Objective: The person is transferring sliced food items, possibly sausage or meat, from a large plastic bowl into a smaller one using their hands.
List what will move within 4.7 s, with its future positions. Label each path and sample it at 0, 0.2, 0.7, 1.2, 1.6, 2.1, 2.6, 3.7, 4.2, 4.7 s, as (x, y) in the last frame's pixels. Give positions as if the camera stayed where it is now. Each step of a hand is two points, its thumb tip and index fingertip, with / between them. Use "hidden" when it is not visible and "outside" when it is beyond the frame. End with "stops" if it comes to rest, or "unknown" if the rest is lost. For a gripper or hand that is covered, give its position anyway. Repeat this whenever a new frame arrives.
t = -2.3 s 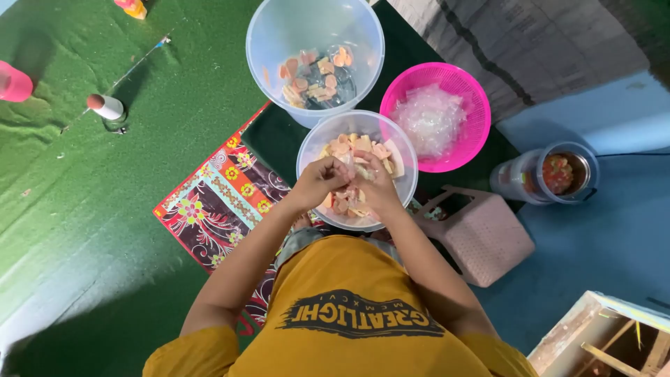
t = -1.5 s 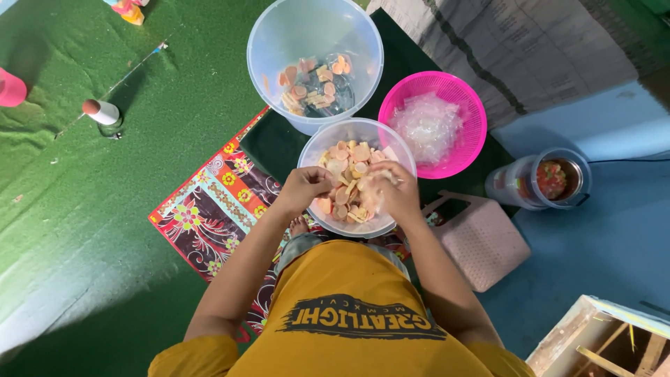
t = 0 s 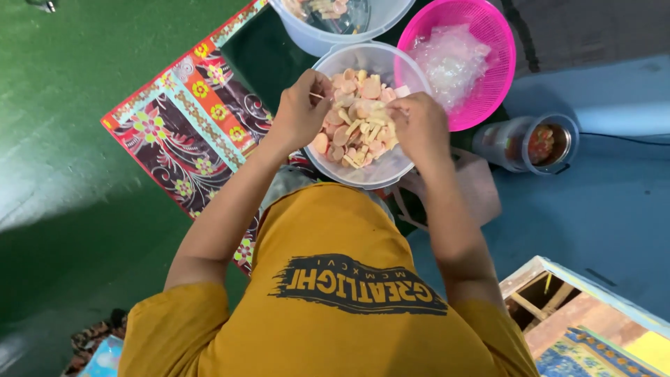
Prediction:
small clear plastic food bag: (368, 108) (389, 101) (458, 74) hidden hidden hidden hidden hidden hidden hidden
small clear plastic food bag: hidden hidden (463, 109) (465, 113) (429, 125) (377, 103) (366, 123) (362, 127) (368, 117) (450, 82)
left hand: (327, 99)/(328, 91) (329, 109)/(330, 101) (326, 126)/(323, 120) (353, 135)/(350, 134) (426, 121)/(415, 117) (365, 109)/(367, 79) (345, 129)/(352, 124) (342, 117)/(346, 115) (331, 114)/(335, 99) (315, 119)/(314, 110)
right hand: (389, 113)/(389, 110) (400, 104)/(400, 101) (470, 81)/(470, 83) (468, 82)/(473, 58) (453, 91)/(447, 87) (389, 114)/(390, 104) (377, 128)/(373, 117) (376, 135)/(386, 131) (399, 119)/(400, 114) (468, 69)/(465, 64)

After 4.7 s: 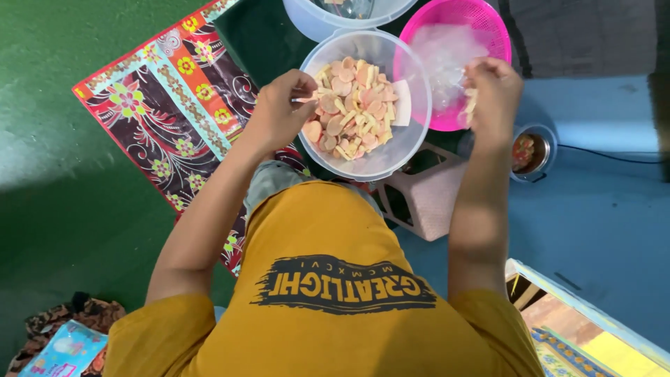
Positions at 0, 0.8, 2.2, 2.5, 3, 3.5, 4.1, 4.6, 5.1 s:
small clear plastic food bag: (469, 107) hidden (397, 100) (372, 102) (371, 91) (382, 97) (410, 104) (417, 103) (404, 117)
left hand: (315, 103)/(315, 93) (357, 121)/(364, 109) (371, 103)/(374, 100) (357, 95)/(363, 89) (349, 94)/(347, 88) (338, 106)/(332, 91) (341, 118)/(340, 117) (355, 133)/(354, 112) (387, 121)/(377, 119)
right hand: (472, 68)/(468, 63) (471, 95)/(468, 65) (438, 76)/(429, 70) (382, 100)/(385, 93) (388, 103)/(392, 98) (395, 91)/(393, 86) (431, 96)/(427, 98) (429, 108)/(426, 104) (405, 130)/(409, 91)

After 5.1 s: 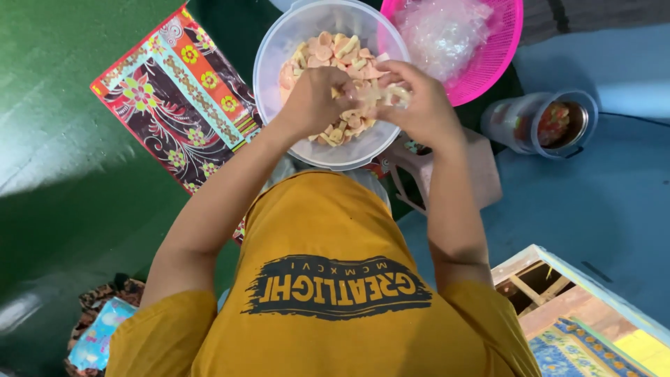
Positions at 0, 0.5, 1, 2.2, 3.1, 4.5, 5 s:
small clear plastic food bag: (375, 96) (390, 68) (429, 35) hidden hidden hidden hidden
small clear plastic food bag: hidden hidden hidden (332, 91) (331, 101) (437, 18) hidden
left hand: (360, 102)/(346, 101) (358, 94)/(356, 78) (326, 112)/(325, 93) (326, 91)/(326, 82) (319, 94)/(322, 98) (267, 13)/(269, 2) outside
right hand: (374, 111)/(375, 66) (412, 60)/(410, 66) (438, 44)/(437, 26) (340, 93)/(339, 86) (337, 104)/(337, 99) (413, 45)/(443, 8) (437, 138)/(445, 130)

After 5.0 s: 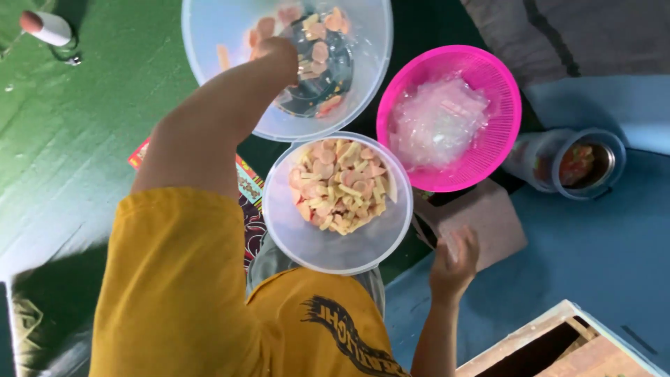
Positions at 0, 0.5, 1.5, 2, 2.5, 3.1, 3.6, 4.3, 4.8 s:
small clear plastic food bag: (288, 58) (308, 66) (325, 249) (336, 226) (338, 214) (357, 216) (492, 140) hidden hidden
small clear plastic food bag: hidden hidden (224, 89) hidden hidden hidden hidden (282, 19) (290, 46)
left hand: (302, 87)/(283, 62) (283, 55)/(309, 56) (315, 248)/(315, 247) (315, 236)/(309, 232) (302, 231)/(297, 221) (292, 241)/(290, 231) (289, 245)/(286, 243) (263, 41)/(272, 31) (277, 60)/(282, 39)
right hand: (445, 242)/(453, 233) (431, 220)/(445, 206) (332, 249)/(334, 252) (360, 232)/(359, 213) (357, 219)/(355, 216) (376, 221)/(374, 217) (482, 175)/(491, 147) (437, 222)/(439, 211) (444, 238)/(447, 232)

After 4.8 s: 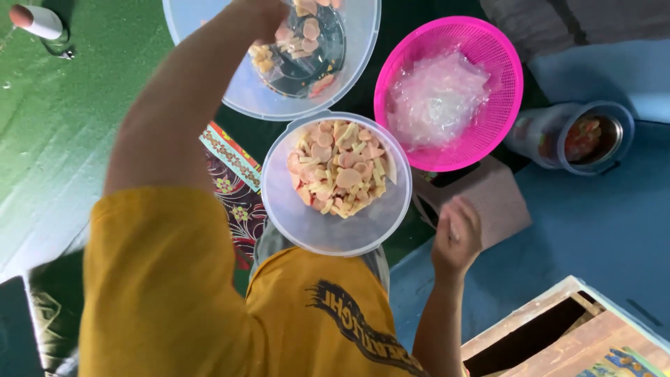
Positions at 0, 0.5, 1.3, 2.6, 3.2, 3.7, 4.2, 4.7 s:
small clear plastic food bag: (281, 26) (301, 175) (313, 222) (323, 244) (327, 236) (330, 222) (347, 227) (337, 235)
left hand: (269, 42)/(272, 20) (306, 183)/(303, 130) (296, 205)/(288, 178) (316, 228)/(318, 223) (308, 218)/(315, 204) (298, 204)/(300, 196) (293, 220)/(294, 219) (359, 218)/(348, 212)
right hand: (444, 214)/(447, 209) (327, 168)/(333, 139) (352, 195)/(357, 194) (330, 234)/(339, 241) (353, 211)/(349, 204) (358, 200)/(360, 194) (376, 202)/(376, 199) (356, 218)/(355, 219)

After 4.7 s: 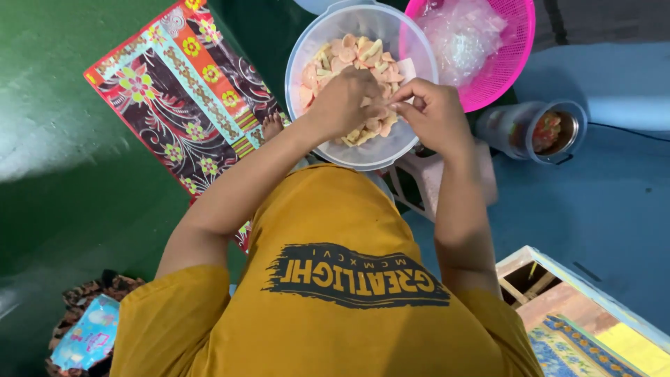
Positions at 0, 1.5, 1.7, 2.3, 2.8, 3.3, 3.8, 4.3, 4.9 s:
small clear plastic food bag: hidden (470, 155) (457, 148) (406, 120) (365, 100) (379, 79) (375, 100) (541, 58) (456, 25)
left hand: (389, 115)/(379, 108) (479, 151)/(486, 107) (456, 149)/(459, 141) (386, 119)/(386, 116) (352, 114)/(350, 105) (351, 81)/(348, 73) (353, 97)/(361, 87) (337, 118)/(353, 109) outside
right hand: (393, 105)/(392, 106) (472, 152)/(490, 139) (456, 154)/(482, 130) (406, 121)/(425, 119) (357, 124)/(366, 124) (394, 85)/(396, 83) (398, 94)/(398, 94) (519, 84)/(526, 93) (437, 55)/(441, 24)

